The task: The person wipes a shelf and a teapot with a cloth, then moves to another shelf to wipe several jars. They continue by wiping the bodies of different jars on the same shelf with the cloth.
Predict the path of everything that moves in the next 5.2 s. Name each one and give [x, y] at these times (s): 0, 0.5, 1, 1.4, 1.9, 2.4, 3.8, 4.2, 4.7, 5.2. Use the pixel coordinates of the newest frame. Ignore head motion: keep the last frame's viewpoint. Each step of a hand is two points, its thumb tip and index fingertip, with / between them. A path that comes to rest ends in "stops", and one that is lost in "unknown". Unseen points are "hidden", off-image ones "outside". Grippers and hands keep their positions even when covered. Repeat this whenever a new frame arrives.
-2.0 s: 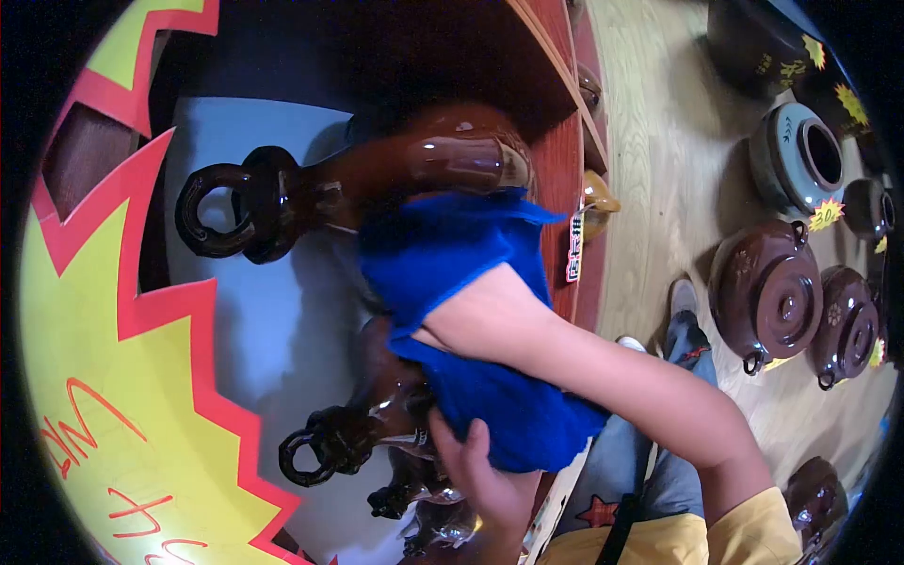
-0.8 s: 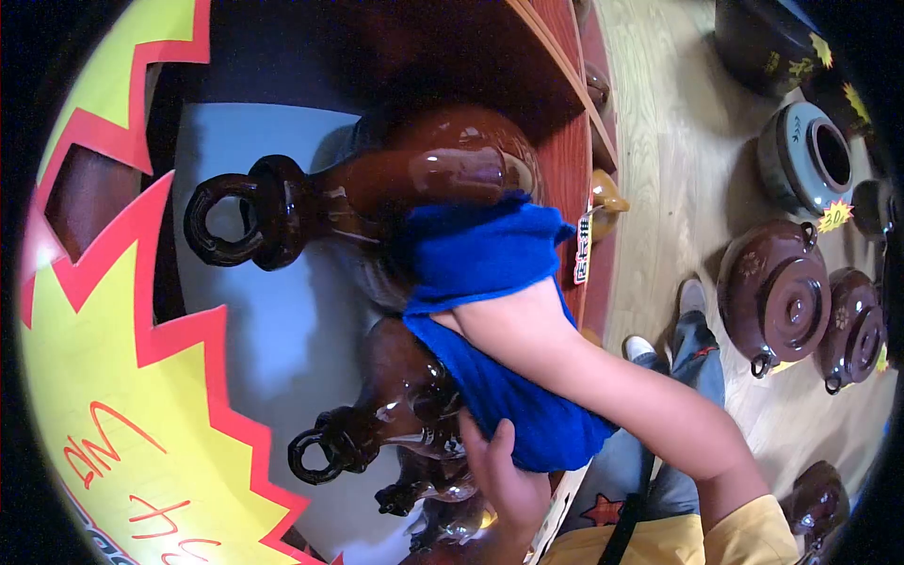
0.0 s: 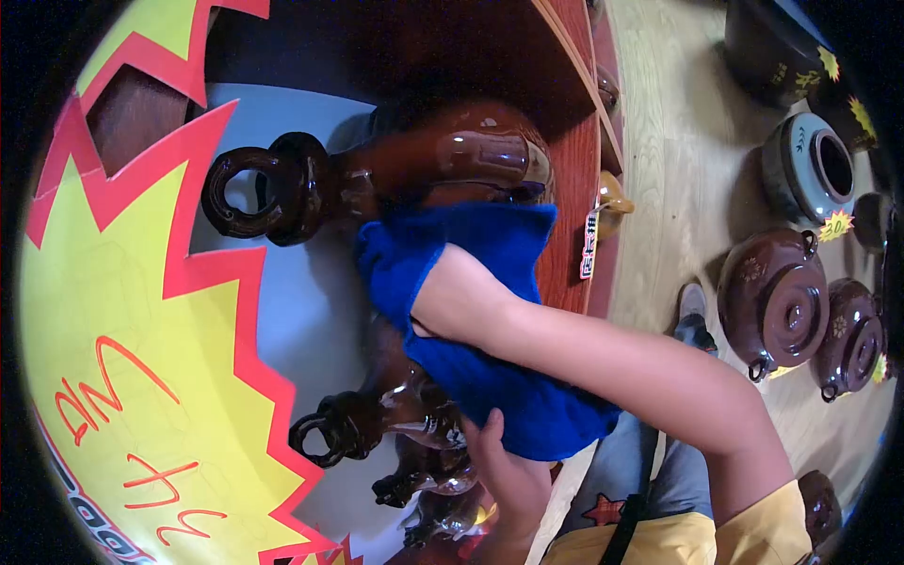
blue cloth: [480, 339] [562, 335] [534, 338] [576, 351] [569, 301] [586, 315] [554, 173] [534, 148] [615, 215] [624, 199]
right hand: [410, 301]/[383, 266] [522, 318]/[501, 273] [483, 316]/[453, 284] [538, 315]/[523, 280] [531, 237]/[515, 221] [548, 244]/[537, 234] [450, 132]/[445, 142] [446, 93]/[441, 106] [555, 131]/[531, 146] [540, 167]/[521, 153]

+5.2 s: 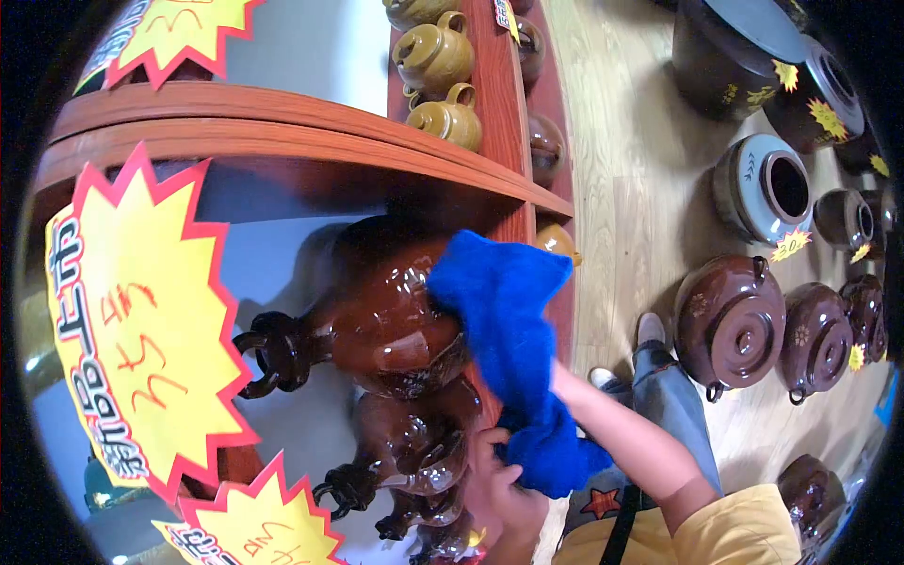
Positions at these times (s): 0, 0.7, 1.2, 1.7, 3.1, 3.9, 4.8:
blue cloth: [516, 346] [499, 400] [519, 451] outside outside outside outside
large brown glazed teapot with ring lid: [388, 314] [388, 314] [388, 314] [388, 314] [411, 337] [415, 320] [408, 304]
left hand: [522, 465]/[506, 437] [496, 470]/[488, 440] [511, 516]/[509, 493] outside outside outside outside
right hand: [445, 346]/[435, 325] [443, 315]/[434, 289] [470, 419]/[459, 386] [638, 550]/[621, 523] [419, 369]/[392, 312] [434, 326]/[381, 261] [452, 356]/[427, 280]

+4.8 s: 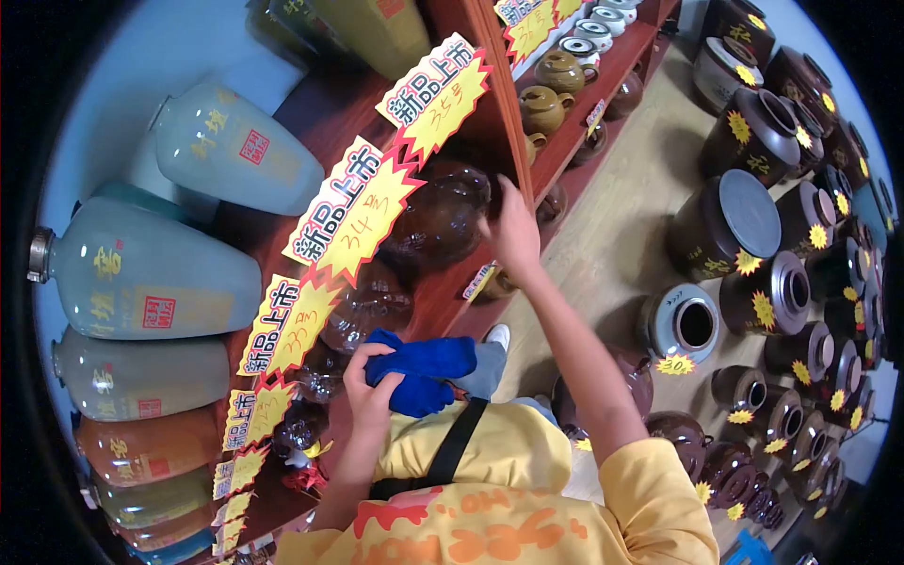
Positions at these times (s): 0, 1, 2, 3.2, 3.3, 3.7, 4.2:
blue cloth: [417, 367] [482, 426] [466, 427] [496, 362] [486, 333] [483, 335] [451, 302]
left hand: [400, 374]/[391, 355] [454, 451]/[455, 433] [420, 438]/[422, 437] [455, 400]/[471, 390] [452, 378]/[469, 366] [445, 388]/[428, 385] [434, 353]/[421, 347]
right hand: [483, 223]/[502, 187] [529, 385]/[538, 364] [490, 427]/[494, 412] [507, 334]/[537, 288] [491, 304]/[515, 262] [486, 320]/[481, 299] [462, 288]/[456, 262]

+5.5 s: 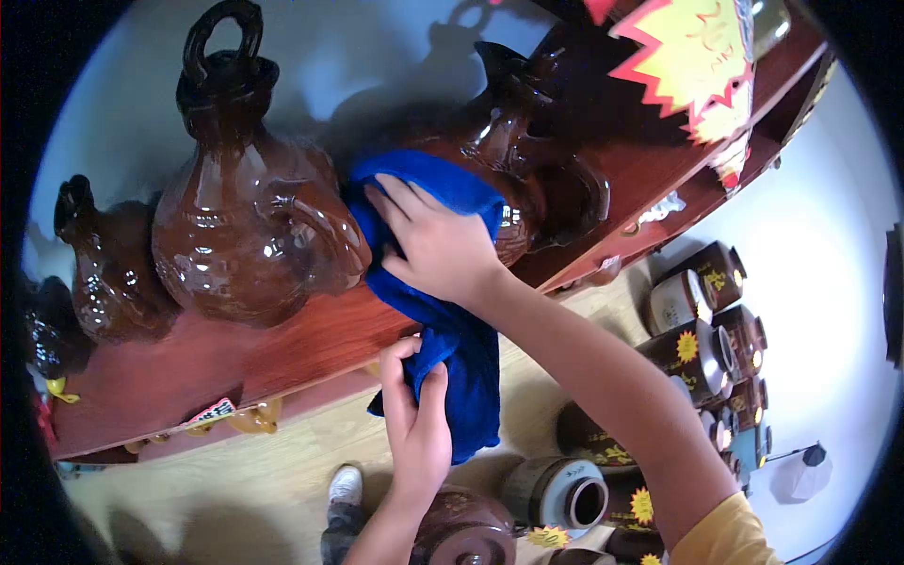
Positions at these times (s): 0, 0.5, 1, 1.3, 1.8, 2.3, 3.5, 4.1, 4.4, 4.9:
blue cloth: [445, 318] [445, 317] [435, 316] [442, 297] [449, 291] [319, 236] [435, 313] [361, 316] [394, 384] [396, 358]
left hand: [437, 366]/[425, 342] [417, 387]/[405, 365] [410, 353]/[406, 341] [417, 333]/[407, 316] [425, 342]/[413, 314] [417, 104]/[390, 98] [415, 390]/[390, 316] [406, 354]/[379, 292] [405, 397]/[390, 356] [398, 425]/[366, 368]
right hand: [391, 245]/[382, 181] [413, 209]/[425, 157] [387, 222]/[396, 170] [403, 197]/[430, 143] [414, 208]/[432, 150] [359, 132]/[371, 122] [405, 229]/[409, 165] [347, 214]/[350, 195] [370, 270]/[363, 243] [382, 261]/[358, 232]

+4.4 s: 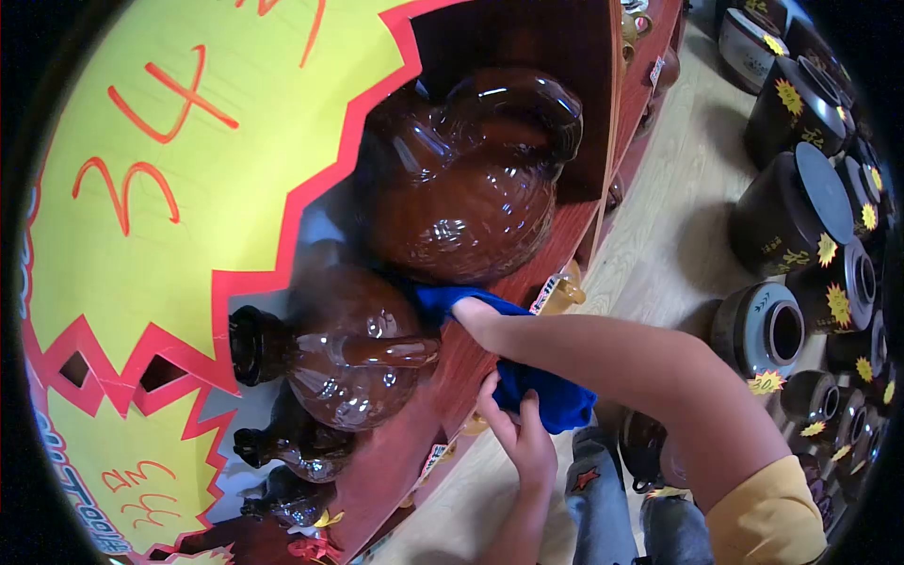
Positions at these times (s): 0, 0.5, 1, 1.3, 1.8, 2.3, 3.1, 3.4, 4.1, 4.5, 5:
blue cloth: [525, 374] [508, 363] [511, 363] [508, 380] [541, 389] [503, 396] [481, 384] [496, 396] [526, 342] [553, 371] [557, 340]
left hand: [527, 396]/[498, 372] [516, 437]/[473, 411] [524, 428]/[494, 408] [504, 444]/[479, 423] [527, 483]/[495, 456] [501, 480]/[470, 455] [479, 463]/[455, 436] [498, 482]/[468, 456] [521, 408]/[493, 386] [529, 446]/[499, 408] [546, 402]/[513, 365]
right hand: [455, 293]/[434, 276] [456, 280]/[423, 275] [436, 307]/[413, 290] [456, 313]/[439, 308] [534, 319]/[519, 290] [480, 330]/[478, 303] [464, 279]/[444, 267] [472, 273]/[449, 257] [543, 227]/[528, 208] [562, 238]/[558, 221] [541, 222]/[556, 206]

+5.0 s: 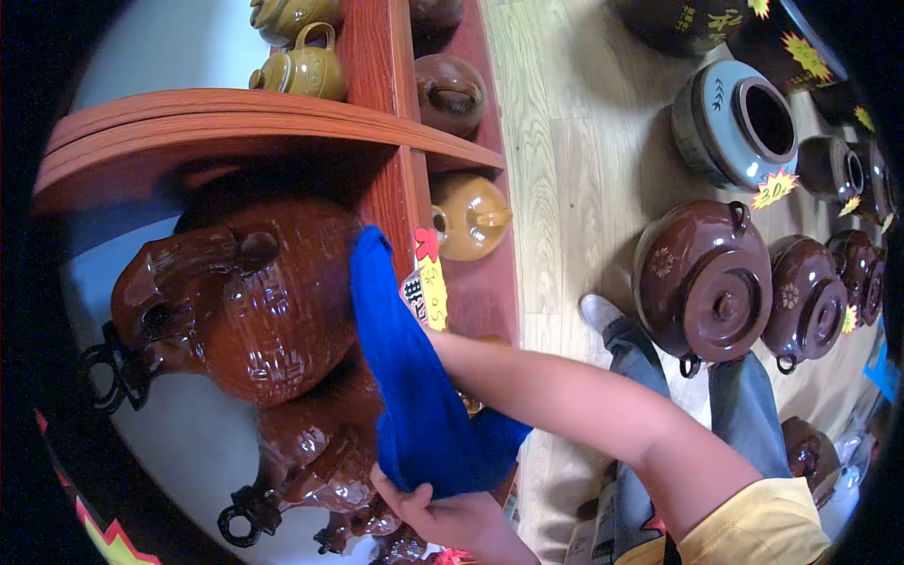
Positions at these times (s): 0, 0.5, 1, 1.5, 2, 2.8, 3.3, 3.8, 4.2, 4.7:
blue cloth: [421, 388] [397, 419] [331, 466] [342, 493] [215, 514] [163, 449] [191, 441] [197, 392] [191, 387] [202, 383]
left hand: [421, 488]/[385, 451] [440, 539]/[395, 496] outside/[371, 533] outside/[366, 536] outside/[252, 557] [126, 459]/[132, 437] [160, 469]/[159, 459] [125, 408]/[126, 385] [120, 414]/[104, 407] [143, 415]/[109, 401]
right hand: [339, 252]/[350, 209] [303, 314]/[304, 250] [223, 387]/[189, 327] [241, 428]/[209, 415] [96, 405]/[78, 365] [121, 411]/[121, 394] [187, 421]/[157, 397] [232, 429]/[195, 390] [252, 419]/[212, 382] [262, 410]/[226, 366]

